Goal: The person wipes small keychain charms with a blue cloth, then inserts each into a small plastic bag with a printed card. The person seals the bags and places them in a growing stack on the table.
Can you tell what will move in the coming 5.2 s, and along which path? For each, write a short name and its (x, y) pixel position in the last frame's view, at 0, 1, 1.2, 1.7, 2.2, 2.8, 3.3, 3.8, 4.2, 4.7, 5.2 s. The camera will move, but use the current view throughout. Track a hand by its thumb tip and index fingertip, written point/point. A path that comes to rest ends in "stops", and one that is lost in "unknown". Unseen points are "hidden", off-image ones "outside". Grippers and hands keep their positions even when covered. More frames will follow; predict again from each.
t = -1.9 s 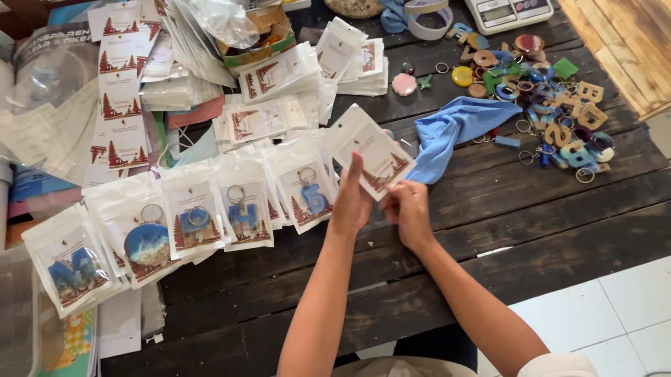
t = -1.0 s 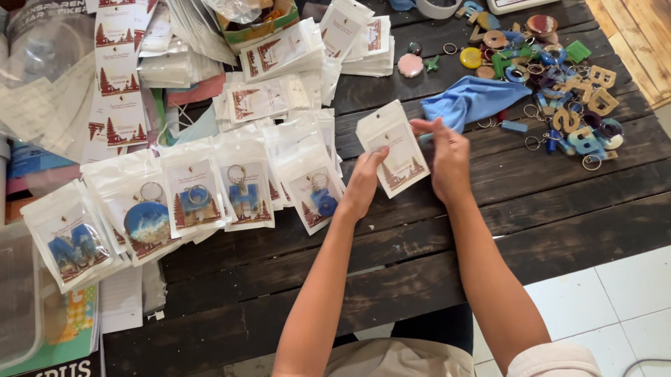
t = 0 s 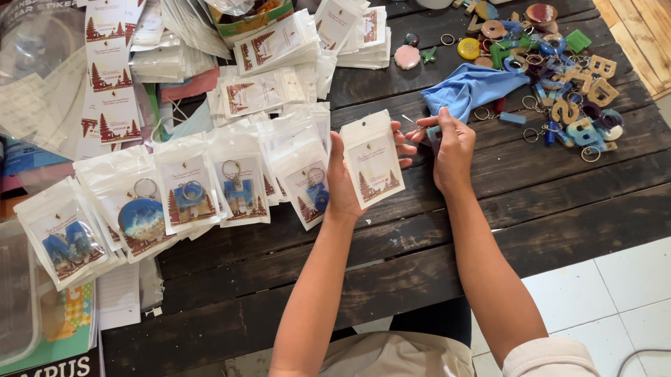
small plastic bag with printed card: (372, 159) (386, 168) (387, 169) (397, 178) (396, 173) (396, 177) (391, 176) (391, 179) (401, 184) (395, 184) (400, 186)
blue and dark letter P keychain: (433, 134) (421, 126) (421, 127) (433, 119) (433, 117) (414, 139) (411, 143) (409, 164) (414, 171) (403, 173) (406, 180)
left hand: (327, 132)/(396, 122) (358, 135)/(415, 140) (360, 137)/(415, 142) (388, 147)/(430, 164) (385, 142)/(428, 162) (382, 139)/(422, 153) (377, 141)/(425, 155) (383, 145)/(426, 162) (398, 148)/(436, 162) (389, 141)/(436, 171) (385, 143)/(436, 173)
right hand: (444, 108)/(419, 122) (414, 125)/(409, 118) (409, 128)/(404, 119) (433, 117)/(428, 113) (434, 113)/(430, 113) (412, 134)/(409, 138) (419, 141)/(415, 134) (419, 156)/(414, 154) (431, 154)/(420, 166) (419, 159)/(409, 160) (423, 153)/(420, 167)

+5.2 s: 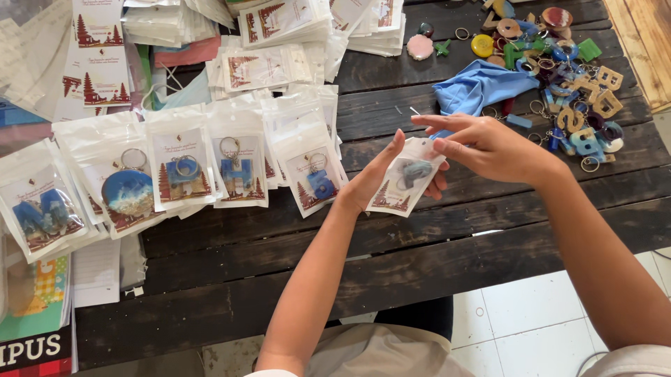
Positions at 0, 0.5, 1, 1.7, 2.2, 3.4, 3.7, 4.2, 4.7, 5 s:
small plastic bag with printed card: (406, 178) (406, 180) (402, 181) (403, 187) (399, 164) (402, 178) (398, 175) (397, 174) (395, 169) (407, 159)
blue and dark letter P keychain: (413, 173) (411, 179) (405, 191) (403, 199) (404, 175) (404, 189) (400, 187) (398, 186) (394, 183) (406, 173)
left hand: (395, 132)/(444, 168) (397, 134)/(446, 173) (397, 135)/(443, 173) (400, 134)/(446, 176) (368, 115)/(429, 127) (402, 150)/(401, 147) (383, 146)/(390, 148) (374, 142)/(391, 147) (365, 136)/(385, 147) (383, 165)/(381, 149)
right hand: (435, 145)/(428, 161) (432, 151)/(424, 166) (418, 159)/(439, 192) (412, 168)/(430, 196) (418, 144)/(416, 120) (401, 150)/(405, 153) (405, 149)/(405, 156) (412, 145)/(405, 159) (411, 144)/(406, 152) (422, 141)/(419, 146)

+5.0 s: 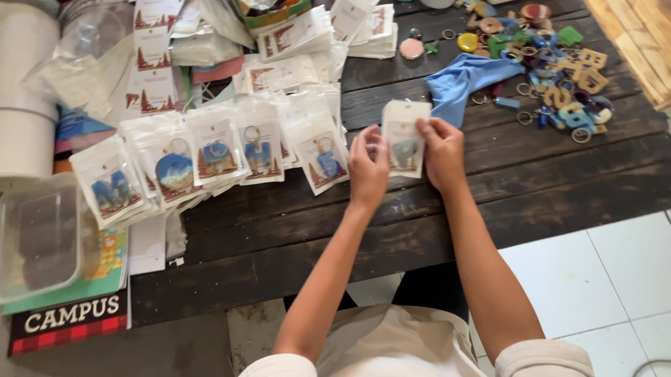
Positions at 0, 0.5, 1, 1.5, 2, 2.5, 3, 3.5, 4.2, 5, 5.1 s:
small plastic bag with printed card: (405, 138) (414, 137) (415, 139) (415, 139) (415, 138) (415, 137) (414, 137) (414, 138) (412, 132) (317, 115) (317, 115)
blue and dark letter P keychain: (405, 151) (416, 149) (416, 150) (417, 150) (417, 149) (416, 149) (415, 148) (415, 150) (411, 144) (320, 124) (319, 125)
bag with blue number 5 keychain: (321, 153) (321, 153) (338, 145) (330, 120) (350, 125) (381, 161) stops
bag with blue and sand letter keychain: hidden hidden hidden hidden (316, 116) (351, 128) (351, 129) (350, 121) (352, 132) stops
left hand: (381, 141)/(379, 129) (326, 195)/(306, 183) (331, 177)/(329, 181) (314, 152)/(324, 164) (318, 148)/(319, 148) (325, 150)/(326, 151) (339, 152)/(335, 151) (335, 149)/(335, 151) (334, 166)/(325, 165) (354, 194)/(352, 190) (354, 194)/(352, 190)
right hand: (416, 121)/(414, 126) (427, 115)/(424, 123) (428, 116)/(423, 124) (428, 116)/(423, 124) (429, 118)/(424, 125) (428, 117)/(423, 124) (428, 116)/(423, 123) (428, 117)/(423, 124) (430, 114)/(426, 121) (329, 99)/(335, 93) (330, 102)/(335, 93)

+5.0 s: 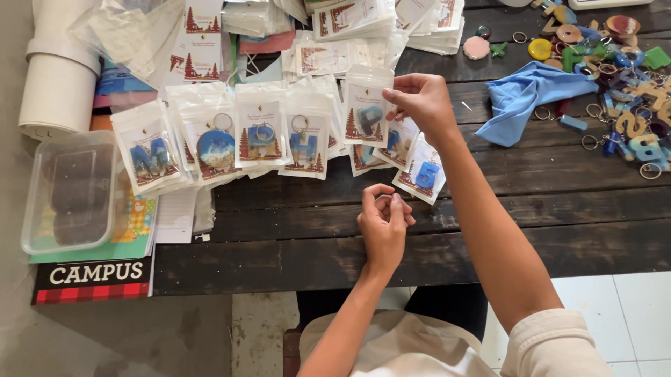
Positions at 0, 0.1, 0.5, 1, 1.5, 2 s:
blue cloth: (527, 96) (527, 96) (527, 96) (536, 93) (550, 107) (550, 107)
left hand: (395, 197)/(393, 192) (394, 197)/(394, 192) (396, 195)/(394, 195) (401, 196)/(401, 198) (404, 200)/(404, 202) (404, 199)/(405, 202)
right hand: (383, 92)/(389, 86) (383, 95)/(389, 86) (427, 82)/(423, 77) (513, 118)/(518, 96) (636, 100)/(639, 91) (604, 114)/(621, 123)

